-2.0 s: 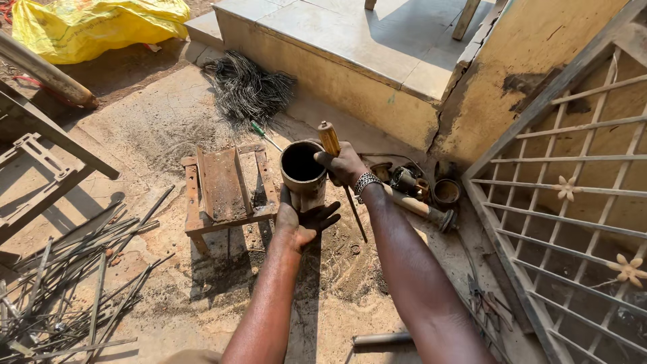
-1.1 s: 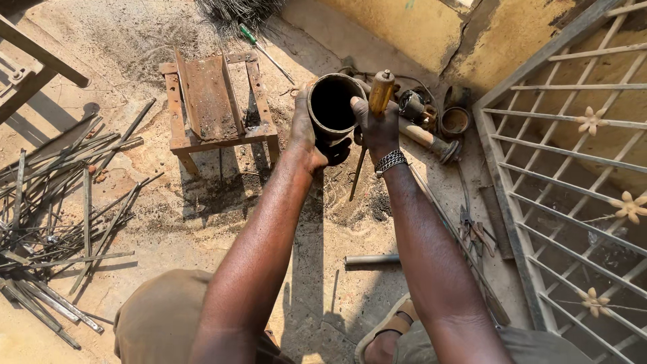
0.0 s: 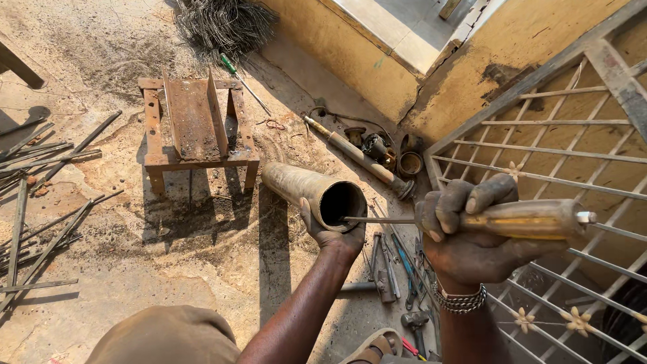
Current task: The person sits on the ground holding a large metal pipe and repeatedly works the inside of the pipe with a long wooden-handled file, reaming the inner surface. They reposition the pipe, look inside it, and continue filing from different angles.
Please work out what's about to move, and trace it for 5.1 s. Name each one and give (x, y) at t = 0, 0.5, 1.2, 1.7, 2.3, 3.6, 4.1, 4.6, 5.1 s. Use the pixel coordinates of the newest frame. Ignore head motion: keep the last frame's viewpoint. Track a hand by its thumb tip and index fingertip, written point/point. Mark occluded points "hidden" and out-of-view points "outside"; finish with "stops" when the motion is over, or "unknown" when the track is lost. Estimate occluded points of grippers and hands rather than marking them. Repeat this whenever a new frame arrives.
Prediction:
long file with yellow-brown handle: (485, 219) (455, 217) (502, 223) (477, 247) (422, 219) (466, 210) (387, 221) (436, 185) (472, 184)
left hand: (300, 200)/(335, 187) (300, 205)/(335, 191) (290, 214)/(326, 199) (284, 215)/(322, 199) (287, 208)/(321, 189) (303, 203)/(338, 195) (287, 193)/(324, 180) (299, 186)/(336, 181) (303, 187)/(335, 185)
right hand: (589, 258)/(489, 220) (558, 243)/(460, 216) (553, 237)/(458, 218) (531, 268)/(435, 232) (508, 256)/(427, 219) (553, 232)/(454, 220) (433, 216)/(392, 220) (508, 207)/(429, 186) (518, 181)/(430, 186)

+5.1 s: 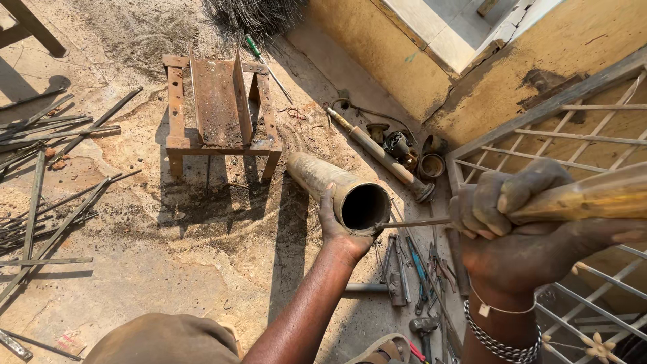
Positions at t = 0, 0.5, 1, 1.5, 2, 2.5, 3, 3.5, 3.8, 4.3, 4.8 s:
large metal pipe: (332, 186) (333, 188) (332, 199) (336, 195) (330, 185) (333, 187) (337, 186) (342, 187) (341, 183) (332, 181) (347, 192)
long file with yellow-brown handle: (526, 209) (495, 214) (476, 222) (494, 214) (476, 242) (488, 212) (435, 182) (457, 184) (483, 185) (482, 212) (526, 207)
left hand: (327, 185)/(358, 185) (333, 190)/(366, 192) (314, 213)/(353, 198) (326, 205)/(355, 197) (316, 192)/(342, 184) (325, 190)/(351, 182) (332, 190)/(363, 183) (339, 188)/(369, 187) (338, 181)/(368, 178) (308, 193)/(340, 176) (330, 204)/(363, 191)
right hand: (583, 214)/(476, 205) (531, 223)/(450, 204) (537, 242)/(450, 218) (569, 234)/(470, 220) (542, 280)/(461, 243) (543, 239)/(472, 209) (470, 200)/(419, 190) (514, 194)/(444, 181) (548, 204)/(464, 189) (558, 227)/(472, 207) (594, 217)/(498, 206)

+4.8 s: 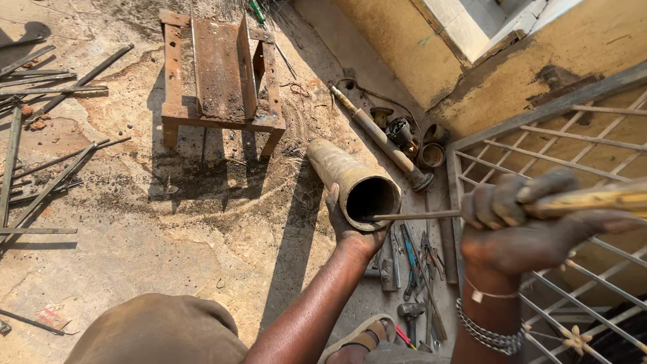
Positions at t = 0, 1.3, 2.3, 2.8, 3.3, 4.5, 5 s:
large metal pipe: (347, 177) (352, 179) (357, 182) (360, 183) (361, 184) (357, 177) (349, 181)
long file with yellow-brown handle: (536, 207) (561, 213) (530, 213) (533, 194) (536, 211) (547, 264) (394, 229)
left hand: (329, 188)/(363, 177) (336, 182)/(367, 178) (354, 182)/(382, 183) (359, 184)/(385, 187) (361, 184)/(386, 187) (354, 177)/(381, 175) (347, 166)/(371, 175)
right hand: (602, 223)/(508, 204) (641, 215)/(530, 212) (508, 213)/(450, 194) (574, 188)/(498, 203) (574, 228)/(504, 217) (626, 319)/(538, 265) (376, 216)/(383, 222)

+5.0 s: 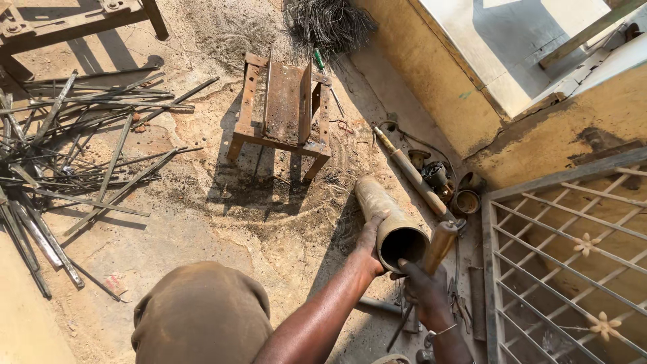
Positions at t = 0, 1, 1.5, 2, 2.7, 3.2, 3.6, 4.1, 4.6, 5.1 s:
large metal pipe: (385, 217) (355, 186) (350, 190) (364, 204) (354, 197) (355, 193) (363, 189) (359, 194) stops
long file with yellow-brown handle: (426, 271) (389, 232) (541, 312) (497, 273) (467, 255) (468, 245) (467, 237) (474, 239) (468, 220) (459, 220)
left hand: (386, 204)/(407, 216) (334, 185)/(368, 194) (330, 194)/(365, 187) (356, 210)/(386, 209) (347, 198)/(370, 204) (345, 194)/(367, 198) (352, 195)/(375, 194) (343, 197)/(369, 196) stops
right hand: (409, 255)/(415, 262) (380, 222)/(374, 229) outside/(597, 336) (530, 295)/(475, 263) (501, 274)/(456, 246) (484, 263)/(439, 236) (482, 265)/(442, 234) (492, 263)/(451, 235) (498, 243)/(454, 220) (487, 238)/(442, 221)

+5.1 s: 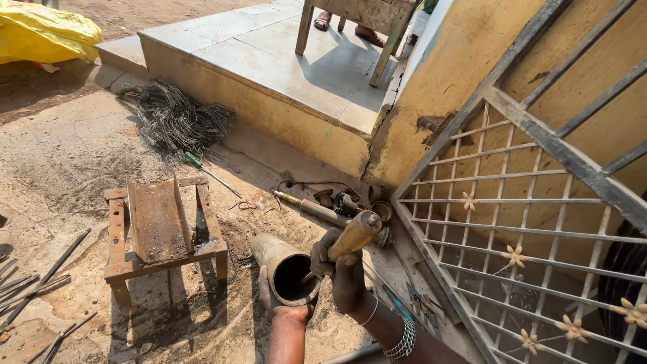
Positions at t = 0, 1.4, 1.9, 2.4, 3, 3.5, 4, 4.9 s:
large metal pipe: (279, 260) (305, 266) (300, 265) (300, 264) (292, 258) (296, 255) (308, 260) (305, 259)
long file with yellow-brown handle: (341, 249) (383, 252) (397, 254) (390, 264) (399, 246) (366, 246) (388, 235) (438, 252)
left hand: (262, 268)/(292, 255) (312, 265)/(328, 264) (297, 260)/(321, 258) (295, 260)/(321, 259) (276, 269)/(304, 250) (287, 256)/(319, 247) (304, 259)/(336, 255) (299, 262)/(320, 258)
right hand: (361, 254)/(335, 255) (403, 255)/(371, 263) (432, 258)/(391, 265) (432, 268)/(381, 271) (431, 251)/(382, 256) (404, 249)/(364, 255) (424, 227)/(380, 242) (454, 257)/(403, 267)

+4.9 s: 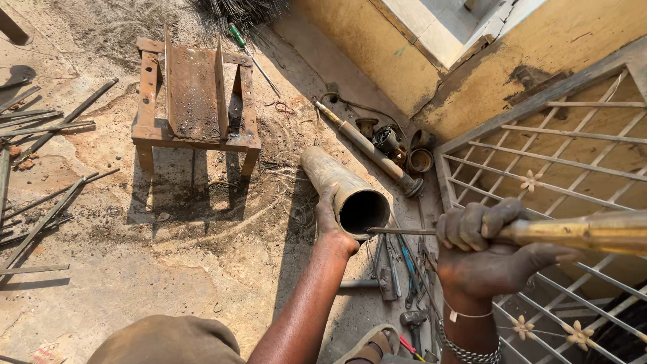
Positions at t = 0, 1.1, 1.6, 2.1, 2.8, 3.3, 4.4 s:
large metal pipe: (338, 184) (341, 177) (335, 181) (336, 180) (338, 180) (343, 182) (343, 171)
long file with yellow-brown handle: (516, 232) (448, 279) (409, 291) (488, 262) (490, 204) (468, 171) (416, 280)
left hand: (332, 185)/(351, 187) (341, 180)/(358, 176) (328, 191)/(355, 179) (331, 182)/(357, 178) (328, 187)/(351, 182) (339, 186)/(351, 180) (340, 171)/(349, 165)
right hand: (538, 244)/(461, 231) (490, 286)/(435, 264) (406, 302)/(401, 279) (538, 294)/(462, 265) (540, 217)/(461, 216) (507, 191)/(445, 190) (378, 274)/(411, 269)

